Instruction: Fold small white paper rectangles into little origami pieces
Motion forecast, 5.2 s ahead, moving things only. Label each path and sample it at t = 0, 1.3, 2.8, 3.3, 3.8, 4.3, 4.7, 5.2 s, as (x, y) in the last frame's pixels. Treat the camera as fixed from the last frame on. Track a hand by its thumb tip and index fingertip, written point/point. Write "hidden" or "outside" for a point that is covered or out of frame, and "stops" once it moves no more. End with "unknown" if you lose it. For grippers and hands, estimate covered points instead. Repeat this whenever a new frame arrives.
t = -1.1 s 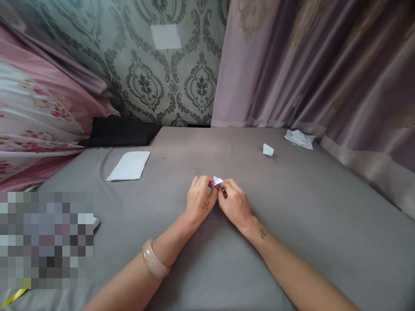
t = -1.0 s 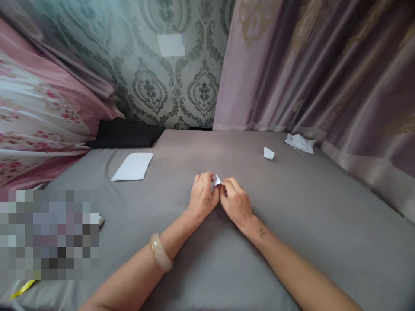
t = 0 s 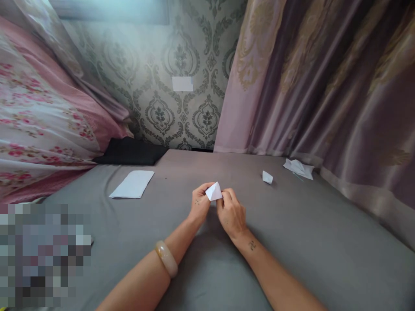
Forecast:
small folded white origami paper: (214, 192) (221, 205) (218, 202) (217, 199) (222, 197) (224, 199) (222, 197) (218, 196)
left hand: (215, 192)/(218, 186) (218, 196)/(222, 192) (222, 195)/(221, 197) (219, 194)/(219, 196) (220, 189)/(220, 196) (222, 196)/(219, 199) (222, 194)/(218, 197) (221, 196)/(217, 201)
right hand: (219, 196)/(218, 197) (226, 195)/(224, 199) (220, 196)/(221, 201) (221, 196)/(219, 199) (219, 200)/(216, 200) (219, 202)/(218, 202) (216, 206)/(216, 203) (214, 205)/(214, 206)

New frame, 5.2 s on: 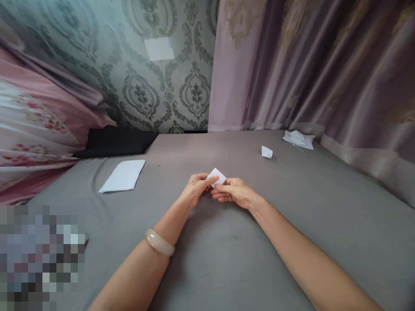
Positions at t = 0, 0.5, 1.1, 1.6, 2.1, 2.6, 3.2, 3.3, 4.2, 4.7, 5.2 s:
small folded white origami paper: (217, 178) (216, 184) (220, 196) stops
left hand: (220, 177)/(216, 182) (220, 177)/(217, 184) (218, 188)/(218, 185) (210, 202)/(216, 200) (216, 200)/(215, 198) (212, 194)/(213, 198) (211, 191)/(211, 197) (211, 191)/(211, 196) (212, 192)/(209, 198) (213, 196)/(222, 198) (213, 200)/(218, 197)
right hand: (213, 187)/(214, 188) (217, 183)/(219, 185) (223, 192)/(225, 192) (226, 197)/(216, 196) (222, 203)/(219, 198) (226, 197)/(220, 198) (227, 192)/(225, 196) (227, 192)/(226, 195) (226, 192)/(228, 198) (230, 189)/(229, 190) (230, 204)/(219, 203)

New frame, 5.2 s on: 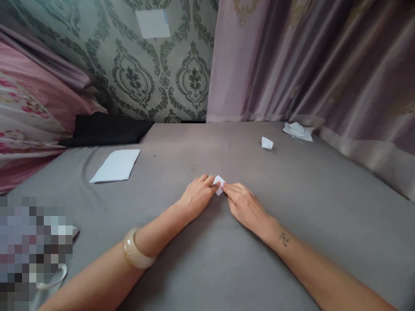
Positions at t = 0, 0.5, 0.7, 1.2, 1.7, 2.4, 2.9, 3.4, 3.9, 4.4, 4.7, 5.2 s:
small folded white origami paper: (219, 185) (216, 186) (217, 185) (217, 186) (220, 182) (218, 172) (218, 180) (220, 183) stops
left hand: (212, 191)/(217, 187) (207, 190)/(206, 193) (206, 191)/(206, 193) (204, 182)/(209, 186) (203, 177)/(208, 172) (217, 178)/(217, 178) (215, 180)/(213, 182) (216, 189)/(211, 193) (213, 184)/(213, 188) (213, 184)/(211, 187) stops
right hand: (230, 194)/(219, 193) (221, 196)/(218, 188) (225, 194)/(222, 187) (218, 180)/(217, 175) (221, 177)/(223, 177) (218, 177)/(221, 176) (220, 179)/(219, 181) (225, 188)/(223, 191) (227, 184)/(225, 190) (227, 183)/(227, 190) stops

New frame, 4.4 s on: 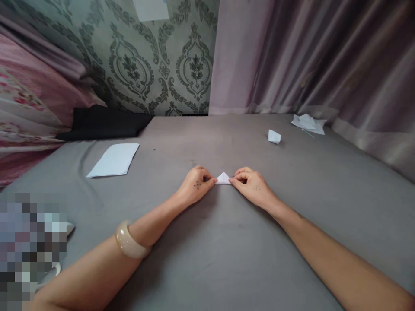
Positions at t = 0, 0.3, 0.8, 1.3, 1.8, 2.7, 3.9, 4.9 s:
small folded white origami paper: (223, 179) (222, 179) (222, 179) (227, 180) (223, 178) (221, 179) (222, 186) (225, 162)
left hand: (216, 179)/(213, 183) (216, 180)/(212, 184) (216, 181)/(212, 183) (221, 184)/(227, 187) (218, 188)/(223, 189) (209, 189)/(216, 188) (222, 182)/(219, 172) (226, 167)/(224, 168)
right hand: (231, 179)/(231, 186) (230, 179)/(232, 186) (229, 179)/(233, 186) (240, 174)/(234, 172) (232, 188)/(222, 186) (224, 193)/(218, 183) (222, 181)/(222, 180) (228, 169)/(230, 166)

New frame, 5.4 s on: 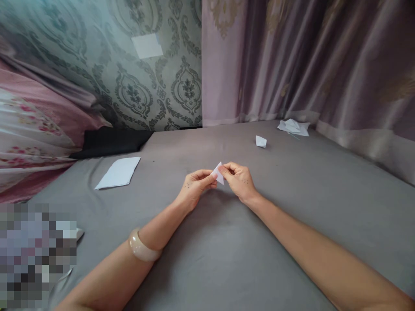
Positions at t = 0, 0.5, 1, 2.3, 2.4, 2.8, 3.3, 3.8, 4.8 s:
small folded white origami paper: (218, 174) (211, 167) (211, 168) (216, 178) (215, 178) (215, 181) (213, 171) (214, 172) (214, 179)
left hand: (218, 176)/(218, 176) (212, 172)/(210, 171) (212, 172)/(211, 172) (216, 181)/(215, 183) (217, 183)/(215, 184) (214, 181)/(214, 183) (213, 175)/(212, 172) (214, 172)/(212, 168) (216, 175)/(212, 186)
right hand: (218, 167)/(218, 172) (218, 170)/(215, 169) (215, 171)/(215, 171) (220, 177)/(220, 183) (219, 178)/(219, 184) (219, 178)/(220, 183) (215, 174)/(219, 175) (215, 171)/(213, 170) (212, 178)/(213, 179)

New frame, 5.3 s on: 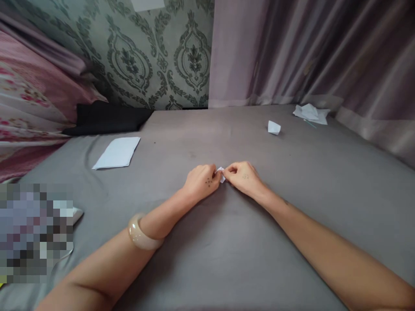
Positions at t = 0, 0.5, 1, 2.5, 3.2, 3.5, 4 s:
left hand: (221, 172)/(215, 180) (217, 180)/(219, 181) (214, 184)/(220, 181) (223, 176)/(219, 175) (219, 180)/(216, 176) stops
right hand: (221, 171)/(225, 177) (228, 177)/(219, 178) (230, 179)/(217, 174) (221, 177)/(218, 170) (223, 176)/(216, 174) (223, 177)/(216, 175) (227, 177)/(224, 176)

